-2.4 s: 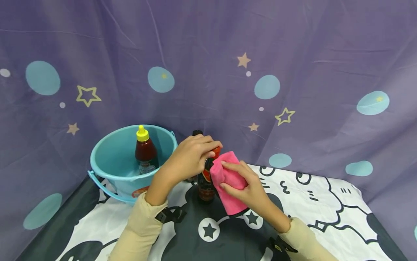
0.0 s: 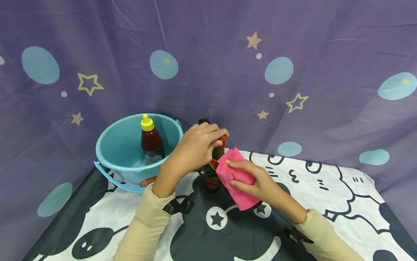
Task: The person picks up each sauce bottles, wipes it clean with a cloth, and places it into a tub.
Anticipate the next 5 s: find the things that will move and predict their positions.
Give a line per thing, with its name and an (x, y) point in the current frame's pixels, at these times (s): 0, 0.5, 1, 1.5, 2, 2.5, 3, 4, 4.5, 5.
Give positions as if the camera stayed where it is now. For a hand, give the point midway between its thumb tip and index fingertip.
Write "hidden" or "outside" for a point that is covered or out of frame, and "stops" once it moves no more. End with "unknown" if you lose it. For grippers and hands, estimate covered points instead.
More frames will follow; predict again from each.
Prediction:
right hand: (225, 175) (225, 181) (224, 183) stops

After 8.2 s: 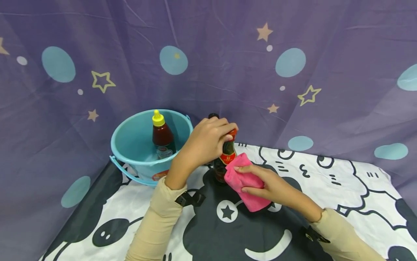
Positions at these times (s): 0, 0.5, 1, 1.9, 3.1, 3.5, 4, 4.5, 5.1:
pink cleaning cloth: (247, 182) (247, 185) (246, 189) (247, 193) (253, 160) (250, 165) (252, 172) (253, 175) (253, 181)
right hand: (235, 182) (235, 185) (233, 189) (232, 193) (241, 154) (236, 158) (236, 166) (237, 171) (238, 178)

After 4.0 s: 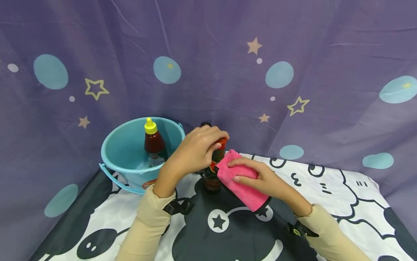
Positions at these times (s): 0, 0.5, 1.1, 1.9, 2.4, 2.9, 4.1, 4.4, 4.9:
pink cleaning cloth: (242, 180) (243, 183) (244, 189) (242, 198) (244, 198) (264, 174) (242, 171) (241, 174) (239, 177)
right hand: (227, 173) (228, 178) (229, 185) (225, 196) (228, 195) (249, 169) (229, 163) (226, 167) (225, 172)

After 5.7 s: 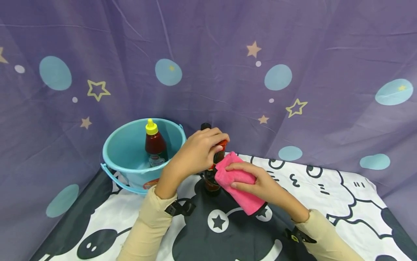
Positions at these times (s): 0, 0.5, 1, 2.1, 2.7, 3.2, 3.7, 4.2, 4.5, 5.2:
pink cleaning cloth: (239, 182) (240, 186) (241, 191) (242, 196) (241, 201) (242, 202) (247, 198) (262, 167) (259, 161) (245, 165)
right hand: (225, 178) (226, 183) (227, 189) (227, 196) (224, 201) (224, 201) (229, 196) (251, 160) (251, 152) (233, 155)

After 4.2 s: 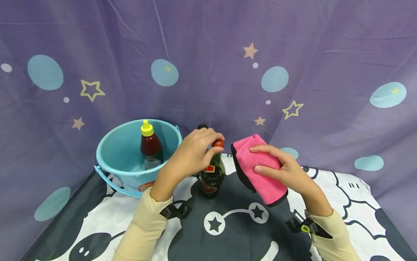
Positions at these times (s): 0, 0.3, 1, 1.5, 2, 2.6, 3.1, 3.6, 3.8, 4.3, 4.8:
pink cleaning cloth: (259, 169) (256, 163) (242, 167) (240, 169) (240, 169) (240, 170) (238, 178) (238, 183) (238, 184) (238, 186) (237, 187)
right hand: (248, 161) (248, 154) (230, 157) (228, 159) (227, 159) (227, 162) (225, 170) (224, 175) (224, 178) (224, 181) (223, 184)

